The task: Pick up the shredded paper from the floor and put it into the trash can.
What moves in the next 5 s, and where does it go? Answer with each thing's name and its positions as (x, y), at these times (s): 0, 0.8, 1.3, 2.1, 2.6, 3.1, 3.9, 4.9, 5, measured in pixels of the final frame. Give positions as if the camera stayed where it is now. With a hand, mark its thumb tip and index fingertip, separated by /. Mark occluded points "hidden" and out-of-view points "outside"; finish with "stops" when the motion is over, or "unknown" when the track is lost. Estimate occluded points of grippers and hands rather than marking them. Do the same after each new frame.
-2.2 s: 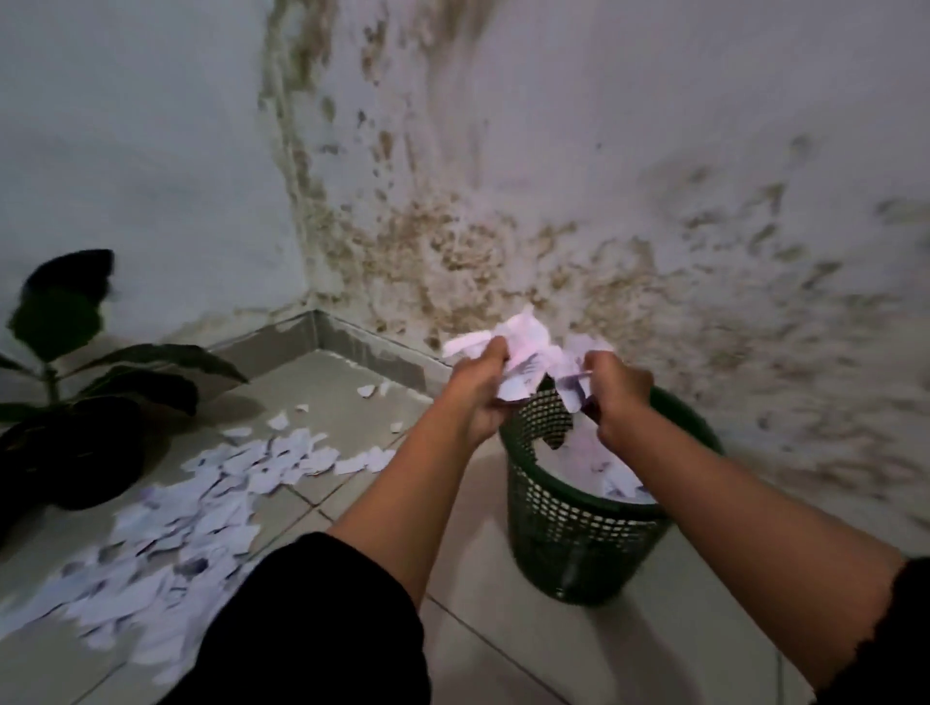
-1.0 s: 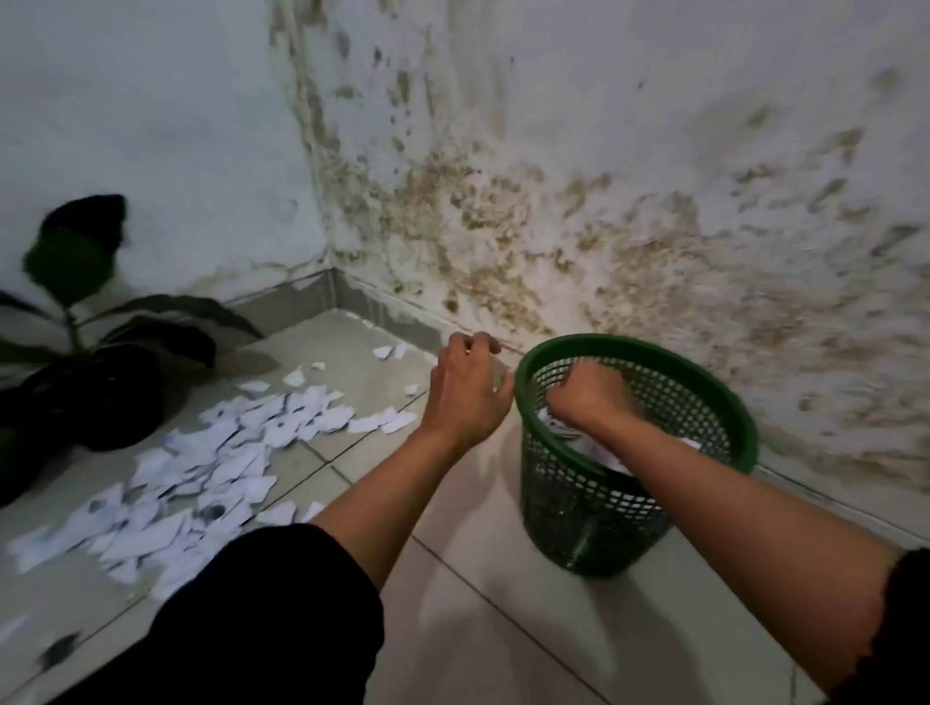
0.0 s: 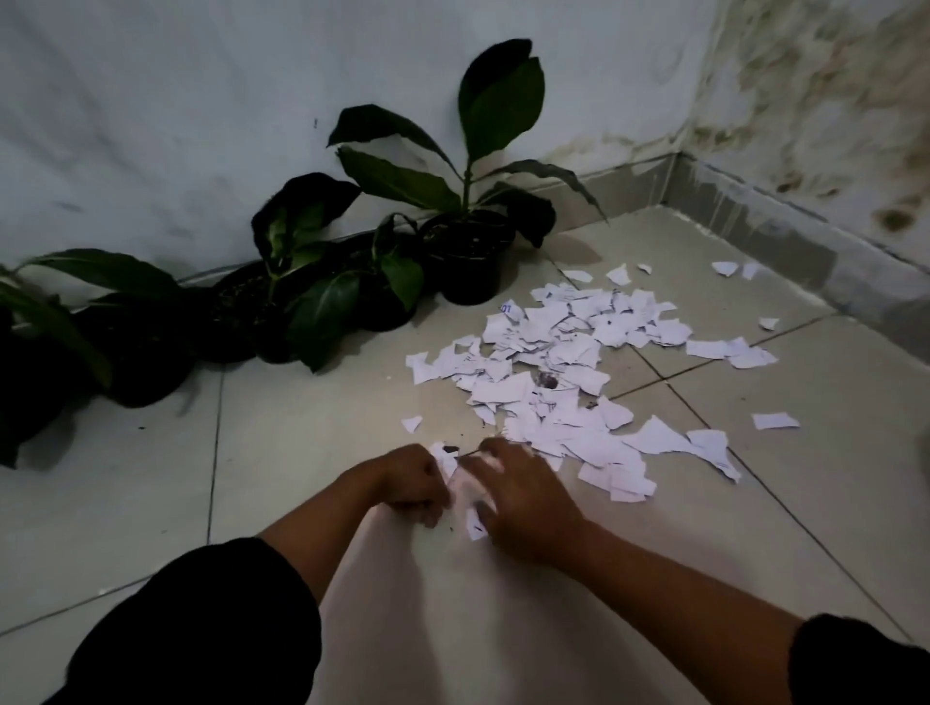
shredded white paper: (552, 385) (548, 366) (535, 393) (545, 391) (563, 362) (629, 328) outside (591, 359) (591, 359)
left hand: (444, 506)/(434, 516) (447, 376)/(414, 356) (522, 385)/(496, 359) (504, 370)/(506, 378) (535, 329)/(517, 328) (606, 286)/(591, 287) outside outside outside
right hand: (480, 504)/(464, 460) (504, 406)/(510, 364) (517, 424)/(547, 351) (583, 400)/(574, 380) (601, 354)/(649, 340) (731, 298)/(742, 329) outside outside outside

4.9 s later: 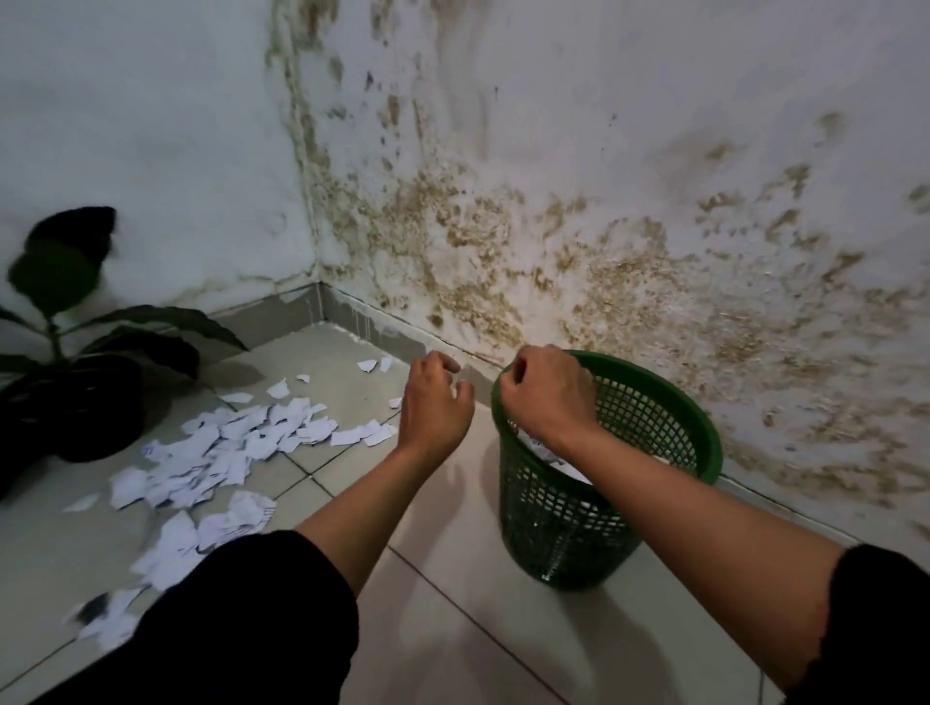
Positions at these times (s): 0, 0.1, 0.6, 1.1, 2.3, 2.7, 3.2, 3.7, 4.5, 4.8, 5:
shredded white paper: (218, 465) (218, 465) (218, 465) (177, 573) (230, 546) (251, 559) (474, 362) (549, 439) (230, 445) stops
left hand: (462, 376)/(456, 365) (417, 411)/(404, 397) outside (57, 634)/(62, 650) (171, 533)/(190, 540) (165, 514)/(180, 530) (391, 360)/(403, 371) (545, 399)/(541, 395) (223, 526)/(205, 508) (267, 602)/(262, 520) (243, 600)/(252, 516)
right hand: (505, 364)/(512, 378) (454, 373)/(465, 365) (233, 655)/(294, 598) outside/(72, 642) (154, 577)/(177, 517) (196, 534)/(220, 552) (438, 334)/(449, 342) (560, 473)/(560, 469) (408, 387)/(414, 378) (358, 512)/(385, 464) (334, 524)/(368, 464)

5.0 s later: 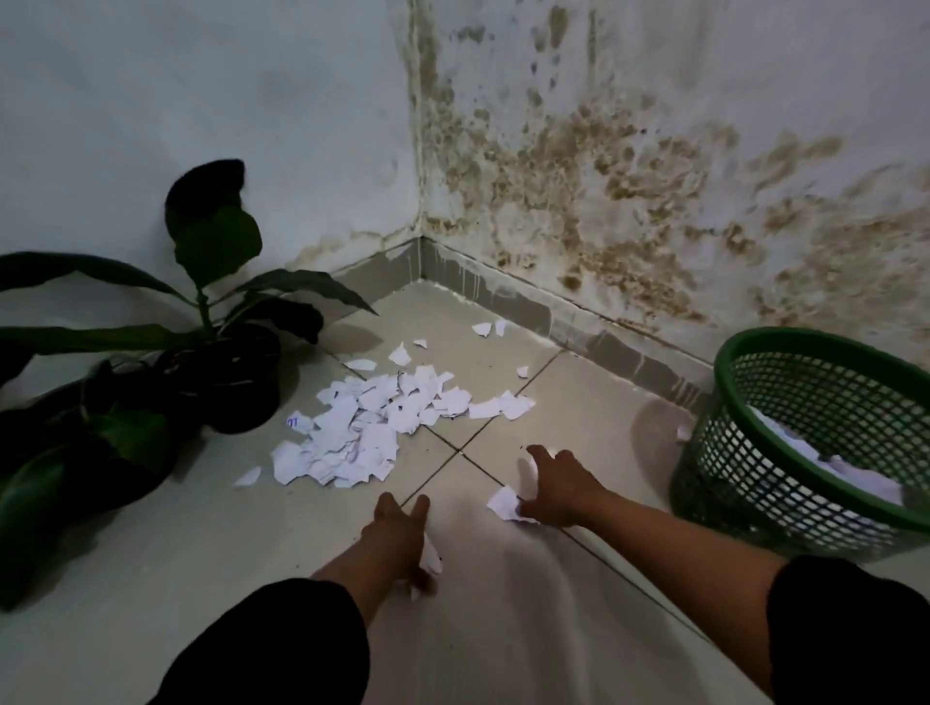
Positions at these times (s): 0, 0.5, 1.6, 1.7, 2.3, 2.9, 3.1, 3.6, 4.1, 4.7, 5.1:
shredded white paper: (363, 424) (432, 495) (395, 439) (378, 441) (390, 427) (393, 427) (397, 421) (389, 428) (388, 461) (424, 447) (572, 346)
left hand: (436, 587)/(418, 497) (426, 512)/(415, 493) (410, 438)/(387, 419) (367, 445)/(337, 427) (369, 414)/(332, 407) (395, 408)/(363, 391) (394, 410)/(363, 392) (384, 412)/(362, 392) (388, 438)/(362, 407) (364, 440)/(371, 439) (519, 348)/(518, 344)
right hand: (513, 511)/(530, 445) (460, 506)/(457, 471) (427, 505)/(429, 449) (396, 503)/(392, 450) (438, 383)/(455, 362) (442, 356)/(459, 360) (480, 369)/(491, 378) (396, 387)/(407, 359) (388, 499)/(378, 440) (447, 433)/(446, 414) (600, 348)/(593, 321)

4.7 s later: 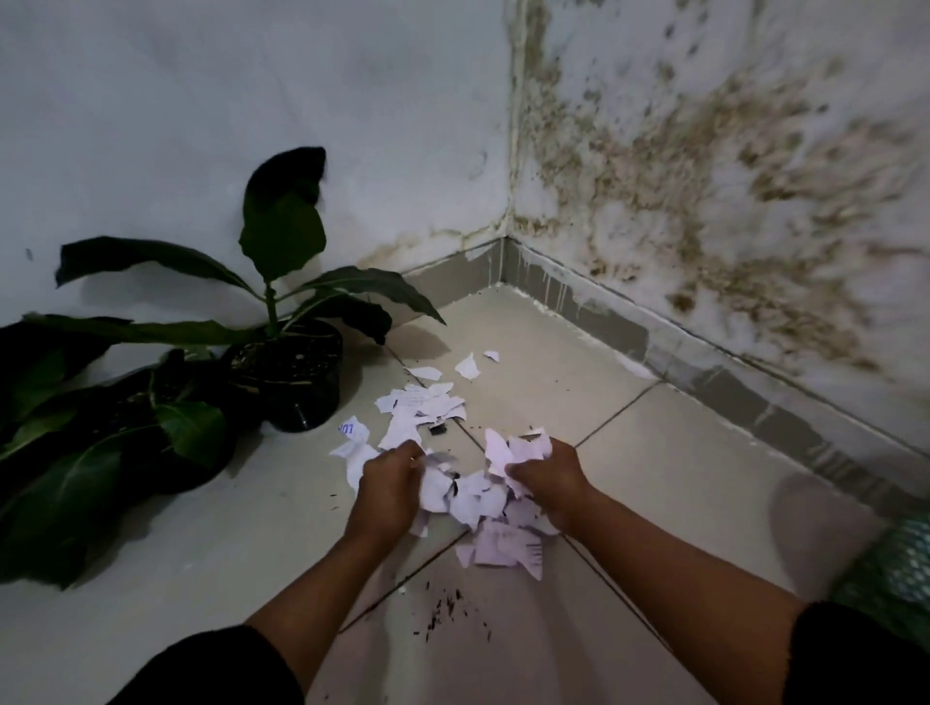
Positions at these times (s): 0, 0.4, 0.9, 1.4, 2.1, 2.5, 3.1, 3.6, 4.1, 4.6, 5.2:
shredded white paper: (480, 480) (684, 394) outside (588, 536) (588, 536) (588, 536) (588, 536) outside (411, 468) (411, 468) (417, 464)
left hand: (413, 466)/(421, 465) (608, 387)/(607, 380) outside outside outside (758, 482)/(750, 501) outside outside (706, 453)/(692, 418) (398, 558)/(345, 469) (384, 432)/(359, 411)
right hand: (508, 471)/(509, 449) (724, 403)/(718, 366) outside outside outside outside/(922, 465) outside/(923, 495) outside outside (412, 574)/(471, 461) (442, 382)/(471, 360)

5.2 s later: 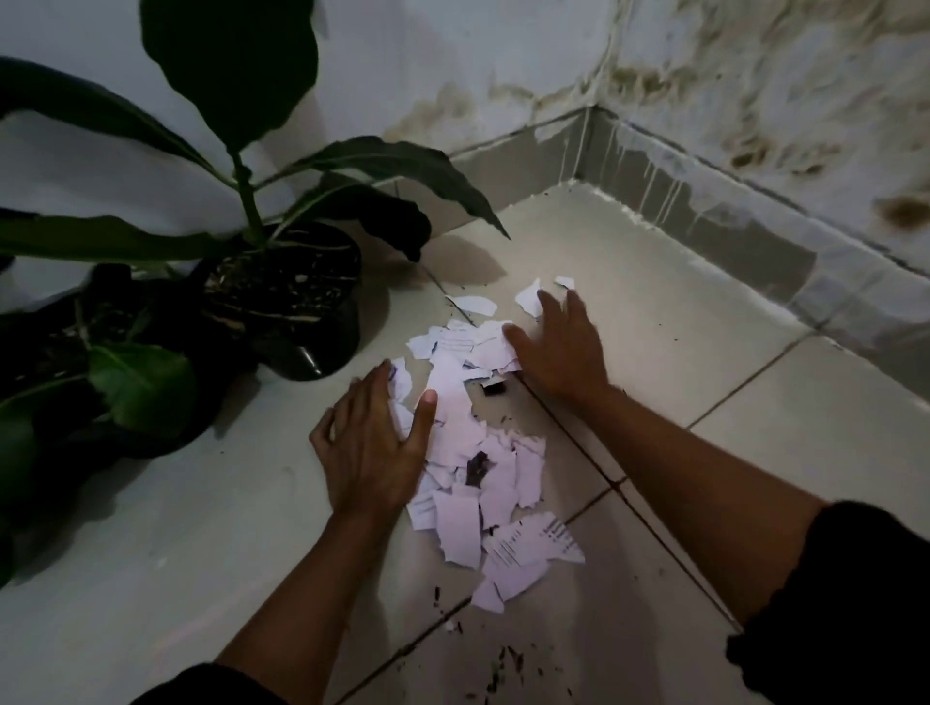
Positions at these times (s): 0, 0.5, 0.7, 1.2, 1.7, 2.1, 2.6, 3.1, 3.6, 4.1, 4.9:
shredded white paper: (468, 436) (458, 437) (457, 443) (458, 514) (470, 549) (490, 543) (657, 456) hidden outside outside (512, 562)
left hand: (424, 396)/(388, 358) (423, 398)/(386, 361) (420, 394)/(386, 357) (408, 405)/(414, 394) (468, 595)/(455, 482) (436, 533)/(431, 514) (552, 469)/(545, 450) unknown
right hand: (503, 321)/(542, 289) (450, 315)/(468, 283) (405, 355)/(407, 337) (455, 503)/(447, 389) (486, 583)/(458, 464) (536, 519)/(535, 487) (751, 501)/(730, 481) unknown

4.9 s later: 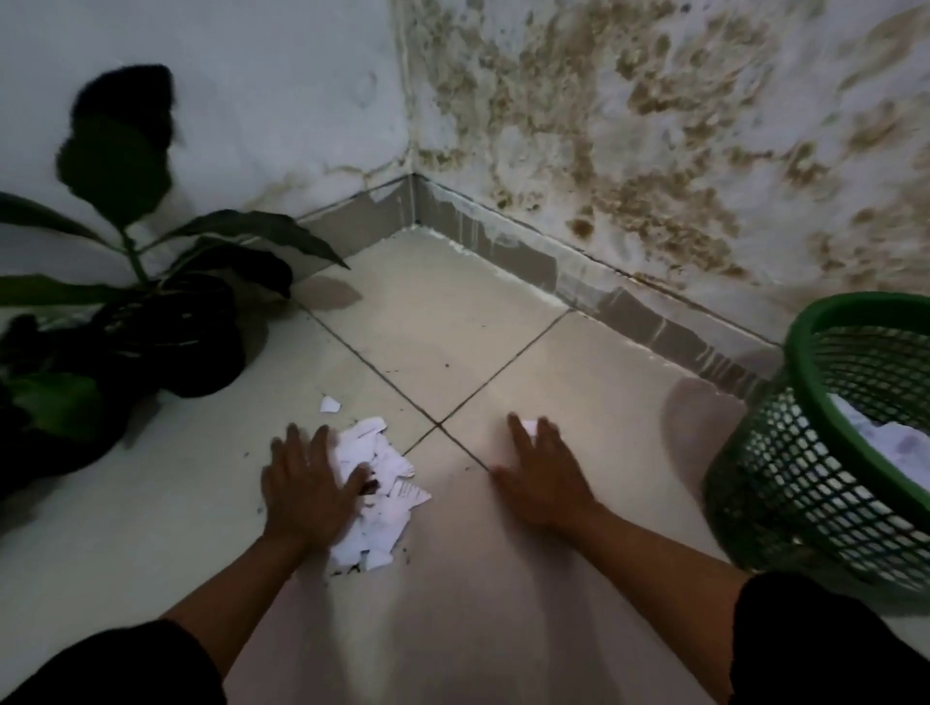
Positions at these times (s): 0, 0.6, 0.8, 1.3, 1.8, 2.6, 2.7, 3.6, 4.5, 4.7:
shredded white paper: (371, 487) (316, 475) (321, 467) (362, 483) (365, 486) (452, 394) (523, 355) (929, 471) hidden hidden
left hand: (364, 461)/(319, 430) (288, 431)/(271, 411) (290, 431)/(271, 412) (328, 530)/(314, 458) (309, 516)/(315, 498) (408, 375)/(397, 386) (486, 328)/(484, 332) (928, 342)/(915, 318) (231, 505)/(232, 505) (268, 482)/(269, 476)
right hand: (490, 463)/(517, 412) (315, 518)/(308, 401) (305, 509)/(293, 423) (373, 448)/(369, 438) (417, 513)/(364, 469) (467, 396)/(478, 380) (530, 358)/(541, 356) outside/(925, 380) (371, 468)/(355, 433) (378, 467)/(367, 461)

